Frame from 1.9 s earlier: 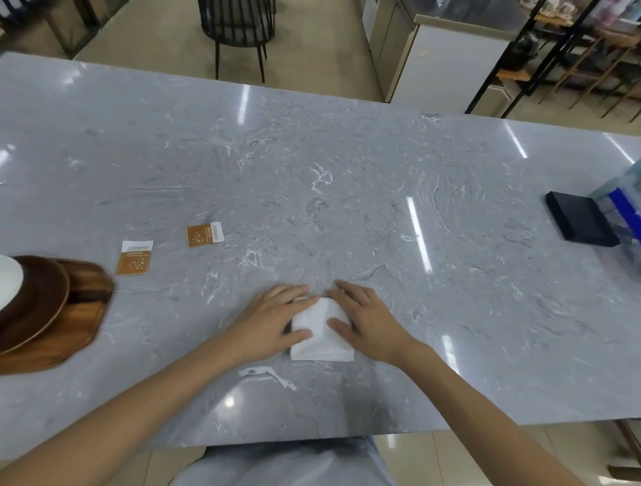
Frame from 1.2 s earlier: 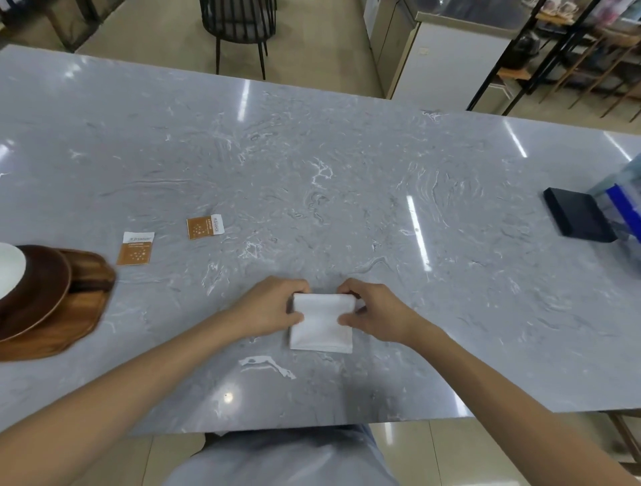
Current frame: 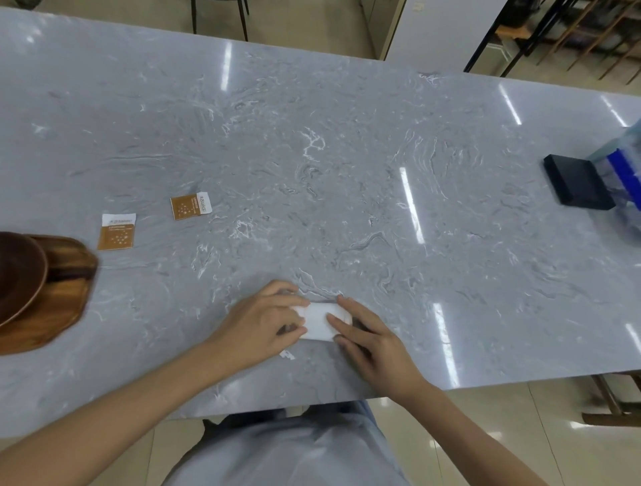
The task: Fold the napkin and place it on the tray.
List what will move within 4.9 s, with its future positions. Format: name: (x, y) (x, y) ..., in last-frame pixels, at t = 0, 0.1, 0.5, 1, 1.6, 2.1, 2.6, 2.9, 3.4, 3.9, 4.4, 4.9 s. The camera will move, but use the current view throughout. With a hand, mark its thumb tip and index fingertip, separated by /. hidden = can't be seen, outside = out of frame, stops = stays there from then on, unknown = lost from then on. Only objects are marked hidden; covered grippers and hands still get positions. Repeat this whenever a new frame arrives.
white paper napkin: (320, 322) (321, 320) (329, 328) (320, 312) (194, 418) outside outside outside outside outside outside outside
left hand: (302, 330)/(301, 327) (306, 329)/(309, 325) (337, 340)/(359, 310) (319, 297)/(332, 263) (200, 358)/(191, 358) (7, 435)/(27, 417) outside outside outside outside outside outside
right hand: (342, 337)/(330, 316) (344, 336)/(332, 315) (355, 320)/(363, 302) (322, 328)/(336, 306) (227, 423)/(229, 409) outside outside outside outside outside outside outside

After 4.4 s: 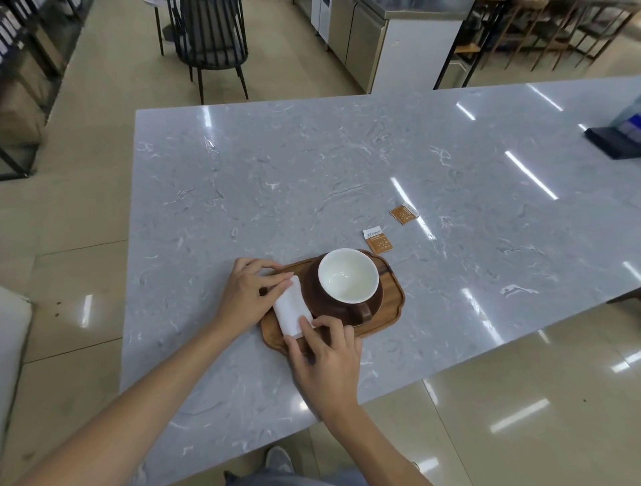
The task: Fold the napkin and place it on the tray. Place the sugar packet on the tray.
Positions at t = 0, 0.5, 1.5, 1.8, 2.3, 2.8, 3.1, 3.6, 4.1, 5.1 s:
left hand: (287, 284)/(291, 274) (290, 279)/(298, 270) (269, 297)/(275, 277) (276, 290)/(276, 279) (278, 294)/(292, 279) (285, 292)/(289, 276) (290, 286)/(290, 271) (280, 267)/(287, 249) (325, 218)/(332, 199) (367, 221)/(365, 220)
right hand: (289, 340)/(301, 323) (321, 320)/(321, 306) (300, 328)/(296, 320) (308, 329)/(297, 319) (297, 344)/(302, 324) (287, 343)/(291, 330) (288, 338)/(295, 324) (316, 312)/(314, 292) (402, 230)/(403, 218) (382, 227)/(387, 227)

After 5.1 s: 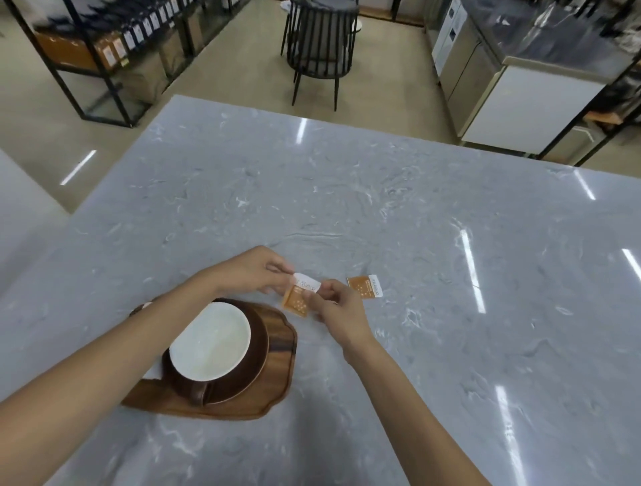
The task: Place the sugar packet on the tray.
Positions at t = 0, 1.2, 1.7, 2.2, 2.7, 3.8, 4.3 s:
orange and white sugar packet: (301, 294) (317, 299) (334, 312) (324, 360) (292, 375) (278, 363) (273, 366)
orange and white sugar packet: (365, 287) (362, 287) (373, 310) (340, 355) (301, 371) (282, 362) (279, 364)
left hand: (292, 281)/(297, 278) (310, 280)/(314, 289) (325, 296)/(334, 294) (327, 364)/(335, 339) (285, 416)/(283, 383) (279, 430)/(270, 384) (274, 410)/(287, 372)
right hand: (305, 295)/(309, 297) (358, 295)/(373, 287) (378, 305)/(383, 279) (343, 351)/(347, 322) (303, 368)/(310, 347) (290, 362)/(285, 349) (304, 341)/(303, 325)

